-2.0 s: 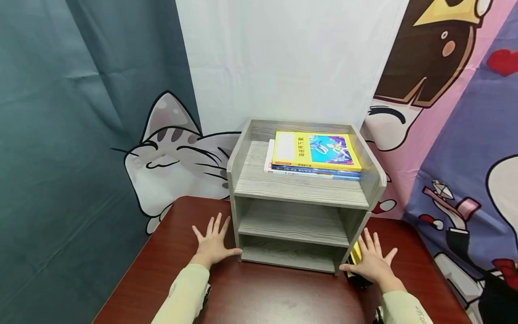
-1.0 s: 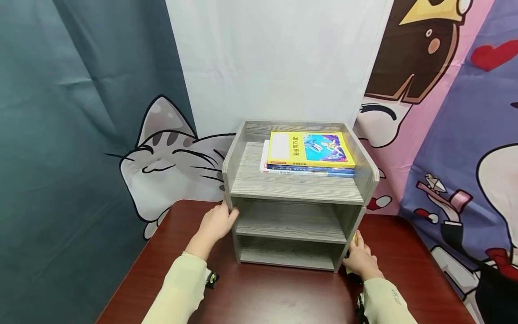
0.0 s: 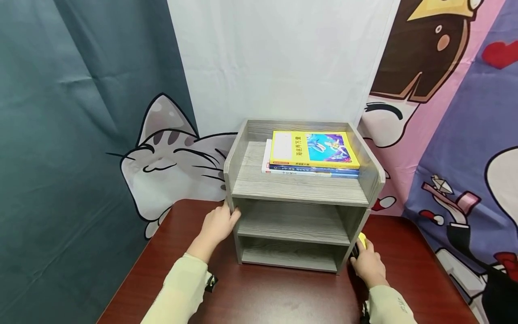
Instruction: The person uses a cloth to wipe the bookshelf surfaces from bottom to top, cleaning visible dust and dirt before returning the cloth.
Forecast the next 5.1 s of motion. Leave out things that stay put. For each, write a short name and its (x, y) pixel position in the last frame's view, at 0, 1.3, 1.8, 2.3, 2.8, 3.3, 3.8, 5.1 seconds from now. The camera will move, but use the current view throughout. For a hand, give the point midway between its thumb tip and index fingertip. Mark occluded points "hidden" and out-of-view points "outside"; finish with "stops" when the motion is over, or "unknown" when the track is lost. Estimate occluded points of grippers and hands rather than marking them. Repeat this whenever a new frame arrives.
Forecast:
yellow and black cloth: (360, 247) hidden (328, 269) (327, 255) stops

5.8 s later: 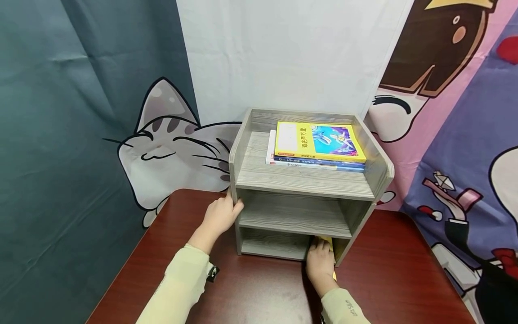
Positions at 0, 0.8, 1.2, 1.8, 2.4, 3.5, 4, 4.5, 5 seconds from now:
yellow and black cloth: (325, 248) (314, 246) (307, 245) (299, 244) (296, 244) (283, 243) (277, 242) (273, 242) (264, 241)
right hand: (314, 251) (302, 248) (295, 247) (286, 247) (283, 246) (269, 247) (262, 246) (257, 246) (249, 247)

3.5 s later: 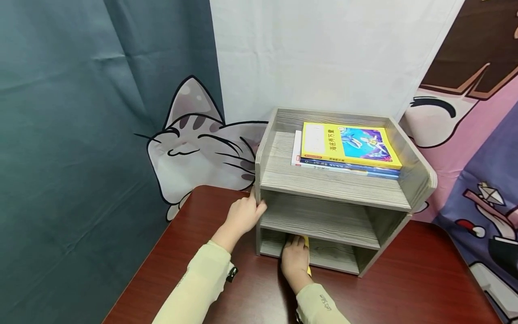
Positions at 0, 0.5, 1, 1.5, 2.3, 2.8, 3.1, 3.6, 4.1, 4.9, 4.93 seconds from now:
yellow and black cloth: (303, 247) (297, 246) (294, 246) (284, 244) (268, 245) (263, 251) stops
right hand: (289, 250) (282, 249) (277, 248) (268, 249) (263, 242) (266, 241) (267, 240) (266, 237) (262, 240) (264, 246) (264, 246)

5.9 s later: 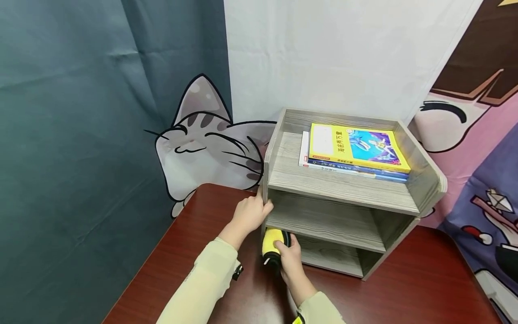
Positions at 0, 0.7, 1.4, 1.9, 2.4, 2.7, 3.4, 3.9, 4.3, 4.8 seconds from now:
yellow and black cloth: (274, 247) (310, 252) (345, 260) (362, 262) (371, 260) (370, 259) (361, 264) (355, 259) (352, 258) (344, 263)
right hand: (276, 241) (315, 248) (351, 255) (360, 263) (361, 263) (362, 264) (355, 267) (350, 269) stops

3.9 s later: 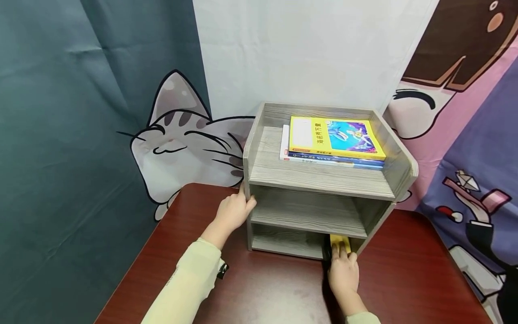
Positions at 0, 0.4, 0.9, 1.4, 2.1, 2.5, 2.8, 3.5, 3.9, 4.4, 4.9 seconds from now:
yellow and black cloth: (339, 248) (336, 247) (328, 253) (359, 234) (377, 211) (376, 213) (370, 213) (373, 213) (369, 214) (361, 221) (357, 221)
right hand: (335, 258) (331, 257) (334, 257) (366, 244) (374, 217) (372, 215) (369, 219) (373, 218) (368, 220) (360, 227) (355, 230)

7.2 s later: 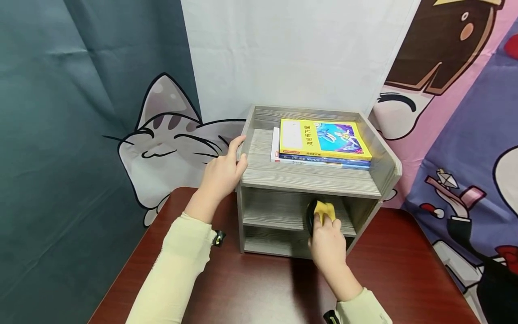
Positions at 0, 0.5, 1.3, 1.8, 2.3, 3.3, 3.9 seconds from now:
yellow and black cloth: (322, 216) (306, 214) (288, 212) (278, 211) (270, 211) (257, 209) (255, 210)
right hand: (315, 226) (300, 224) (281, 223) (271, 222) (263, 221) (248, 221) (248, 220)

